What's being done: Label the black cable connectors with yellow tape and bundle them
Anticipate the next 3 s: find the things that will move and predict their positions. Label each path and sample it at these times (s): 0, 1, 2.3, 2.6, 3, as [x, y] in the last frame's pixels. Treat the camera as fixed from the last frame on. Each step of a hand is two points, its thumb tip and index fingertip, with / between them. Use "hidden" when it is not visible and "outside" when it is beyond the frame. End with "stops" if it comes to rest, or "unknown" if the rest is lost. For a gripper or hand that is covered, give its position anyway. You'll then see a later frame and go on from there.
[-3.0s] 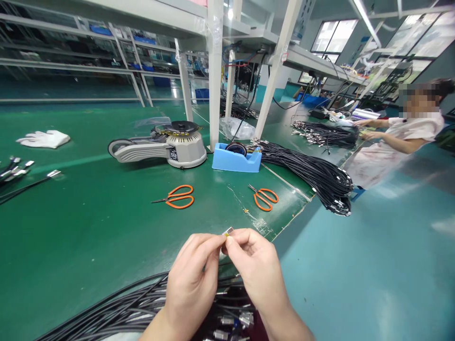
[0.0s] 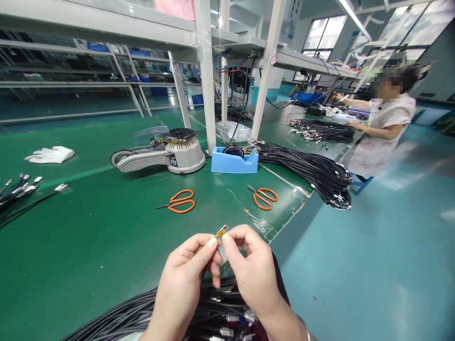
black cable with yellow-taped connector: [219, 236] [238, 252] [252, 256] [254, 253] [256, 254]
left hand: [219, 239]/[221, 255] [238, 255]/[233, 272] [252, 261]/[246, 274] [257, 256]/[250, 269] [260, 256]/[253, 268]
right hand: [227, 238]/[225, 247] [248, 244]/[246, 250] [262, 245]/[266, 254] stops

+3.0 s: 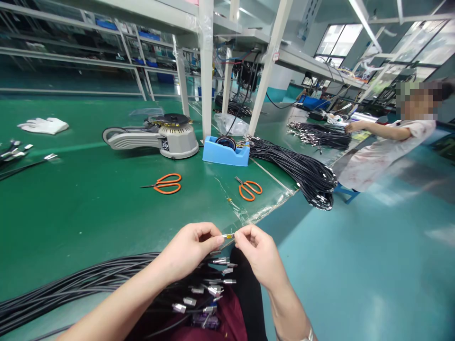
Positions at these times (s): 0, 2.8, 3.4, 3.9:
bundle of black cables with metal connectors: [75, 287] [75, 287] outside outside
left hand: [228, 238]/[221, 249] outside outside outside

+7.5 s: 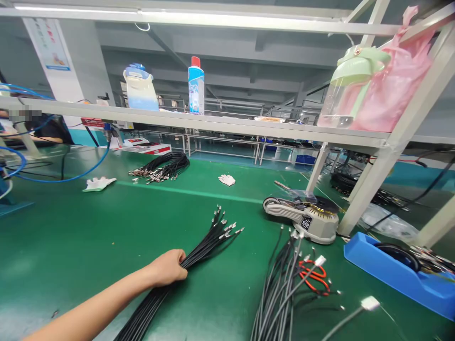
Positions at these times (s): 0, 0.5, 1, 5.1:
bundle of black cables with metal connectors: [151, 305] [61, 276] [147, 258] hidden
bundle of black cables with white labels: [442, 270] hidden hidden outside

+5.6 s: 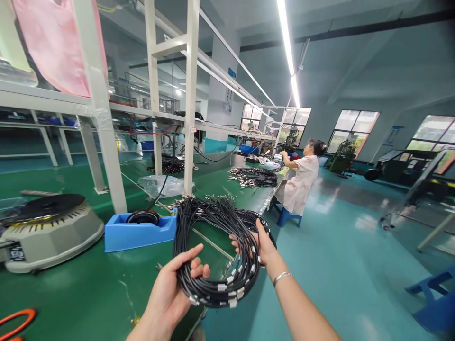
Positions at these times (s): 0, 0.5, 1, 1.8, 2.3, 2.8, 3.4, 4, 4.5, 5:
left hand: [198, 253]/[202, 247] [200, 225]/[201, 230] [196, 206]/[198, 209] unknown
right hand: [256, 218]/[237, 235] [240, 227]/[242, 225] [252, 227]/[254, 222] outside unknown

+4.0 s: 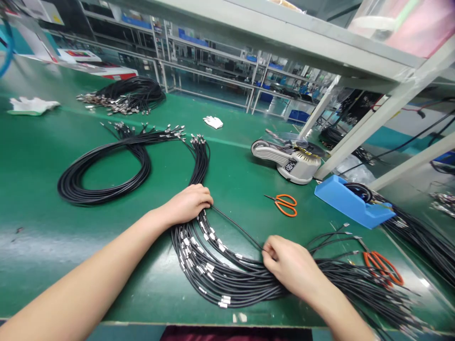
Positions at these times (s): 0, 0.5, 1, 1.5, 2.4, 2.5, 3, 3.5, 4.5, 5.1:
small bunch of black cables: [257, 246] [231, 225] [251, 243] [238, 234] [233, 218] [236, 224] [227, 233] [239, 227] [243, 222] [253, 220]
left hand: [212, 203]/[215, 209] [219, 238]/[221, 240] [212, 201]/[213, 202] [216, 209]/[218, 210] [216, 225]/[219, 230] [214, 229]/[216, 234] [212, 229]/[215, 235] [222, 217]/[225, 222] [216, 217]/[223, 221] [202, 202]/[211, 196]
right hand: [270, 254]/[267, 260] [223, 247]/[224, 248] [256, 251]/[260, 260] [242, 247]/[237, 239] [235, 225]/[231, 223] [232, 233]/[229, 233] [228, 240]/[229, 247] [227, 231]/[227, 238] [235, 222]/[230, 231] [240, 220]/[237, 229]

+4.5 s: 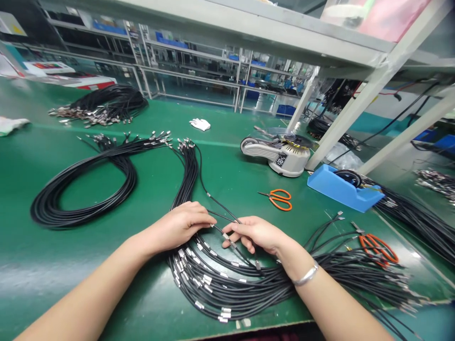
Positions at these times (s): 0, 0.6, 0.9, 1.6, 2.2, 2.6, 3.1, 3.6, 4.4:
small bunch of black cables: [238, 224] [247, 220] [247, 212] [247, 215] [250, 209] [260, 206] [260, 205] [255, 214] [253, 211]
left hand: [209, 223]/[217, 225] [193, 208]/[203, 201] [184, 208]/[195, 196] [199, 208]/[205, 207] [211, 229]/[217, 232] [215, 217]/[218, 216] [213, 226]/[218, 224] [217, 219]/[216, 216] [195, 209]/[198, 206]
right hand: [230, 224]/[225, 234] [234, 223]/[233, 231] [239, 212]/[234, 220] [238, 215]/[234, 224] [245, 209]/[238, 219] [251, 209]/[242, 207] [251, 206]/[242, 206] [241, 221]/[241, 219] [242, 213]/[242, 217]

